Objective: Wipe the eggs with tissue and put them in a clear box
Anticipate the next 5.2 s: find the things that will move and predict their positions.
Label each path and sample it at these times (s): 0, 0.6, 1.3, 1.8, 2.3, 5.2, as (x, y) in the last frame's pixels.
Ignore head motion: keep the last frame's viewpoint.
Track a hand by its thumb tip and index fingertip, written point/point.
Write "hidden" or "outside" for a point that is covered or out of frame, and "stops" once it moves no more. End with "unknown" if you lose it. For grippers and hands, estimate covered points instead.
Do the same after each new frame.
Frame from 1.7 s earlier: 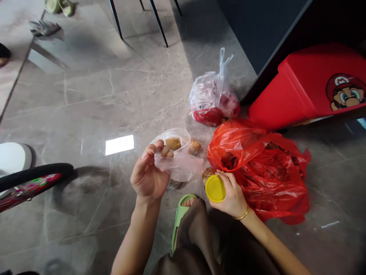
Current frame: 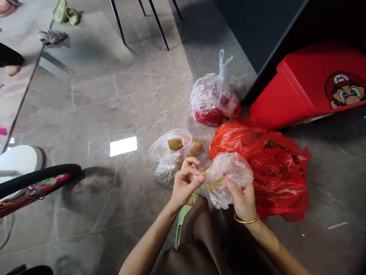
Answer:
small empty clear plastic bag: (228, 178) (223, 185) outside hidden hidden hidden
red Mario trash bin with lid: (312, 86) (312, 86) (312, 86) (330, 79) (337, 82) (317, 84)
red plastic bag of green stalks: (236, 143) (236, 143) (236, 143) (236, 143) (236, 143) (251, 150)
left hand: (205, 177)/(203, 177) (221, 179)/(224, 166) (338, 134)/(360, 100) outside outside (229, 114)/(228, 100)
right hand: (226, 179)/(236, 162) (226, 180)/(226, 173) (357, 130)/(357, 124) unknown

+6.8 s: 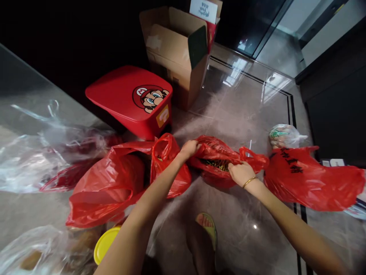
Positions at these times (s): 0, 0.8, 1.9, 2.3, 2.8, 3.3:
red plastic bag of green beans: (223, 162) (218, 163) (215, 163) (214, 160) (214, 160) (211, 161)
left hand: (200, 145)/(198, 143) (200, 154)/(204, 151) unknown
right hand: (229, 169)/(230, 171) (223, 187)/(219, 163) (213, 165)/(205, 157) (220, 161)/(212, 158) (219, 165)/(210, 158) (219, 167)/(211, 162)

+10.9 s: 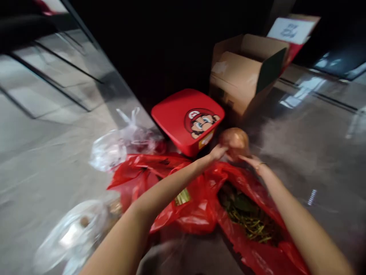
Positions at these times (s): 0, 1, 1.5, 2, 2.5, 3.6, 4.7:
red plastic bag of green stalks: (169, 195) (175, 203) (175, 202) (175, 202) (166, 202) (181, 204) (181, 204)
clear bag of potatoes: (74, 231) (74, 231) (74, 231) (74, 231) (74, 231) (77, 232) (95, 222)
left hand: (230, 145)/(228, 141) (165, 260)/(173, 247) (163, 264)/(167, 266) outside/(169, 250) (162, 258)/(169, 265) (92, 250)/(97, 244) (71, 249)/(55, 242)

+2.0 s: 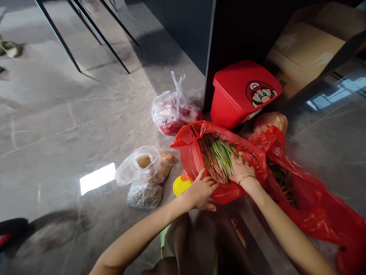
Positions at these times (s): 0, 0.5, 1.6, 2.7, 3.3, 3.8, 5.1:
jar with yellow lid: (182, 185) (182, 185) (182, 185) (182, 185) (181, 186) (173, 197) (225, 191)
red plastic bag of green stalks: (217, 160) (211, 159) (225, 162) stops
clear bag of potatoes: (140, 163) (140, 163) (140, 166) (152, 162) (160, 161) (155, 168) (155, 168)
left hand: (218, 208)/(220, 188) (213, 193)/(216, 199) (156, 179)/(157, 177) (139, 175)/(128, 169) (147, 187)/(148, 195) (156, 197)/(148, 186) (170, 119)/(160, 108)
right hand: (231, 175)/(232, 155) (234, 183)/(233, 168) (193, 166)/(182, 158) (171, 152)/(174, 152) (187, 199)/(174, 181) (178, 211)/(174, 183) (227, 205)/(219, 183)

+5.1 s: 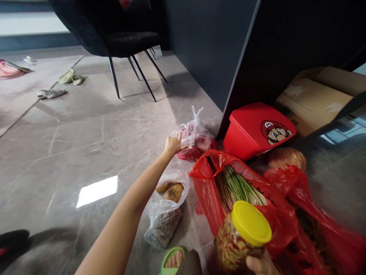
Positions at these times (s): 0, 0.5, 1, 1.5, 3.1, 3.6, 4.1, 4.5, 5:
jar with yellow lid: (243, 237) (200, 223) (199, 227) stops
knotted clear bag of dark meat: (186, 137) (186, 151) (185, 154) (171, 148) (151, 157) stops
knotted clear bag of pink meat: (205, 141) (205, 141) (205, 141) (205, 141) (205, 141) (201, 144) (198, 147) (193, 150) (191, 155)
thin reddish bag of small green fruits: (189, 154) (189, 154) (189, 154) (189, 154) (191, 161) (193, 164) (195, 166) (195, 166) (205, 171)
left hand: (188, 146)/(180, 134) (188, 178)/(191, 176) (193, 179)/(191, 177) (171, 133)/(172, 135) (154, 150)/(142, 138) unknown
right hand: (248, 258)/(235, 224) (193, 242)/(200, 210) (194, 243)/(199, 212) (206, 241)/(204, 210) (198, 166)/(208, 154) (201, 181)/(208, 163) (202, 182)/(208, 167) (206, 175)/(215, 162) (214, 159)/(211, 157)

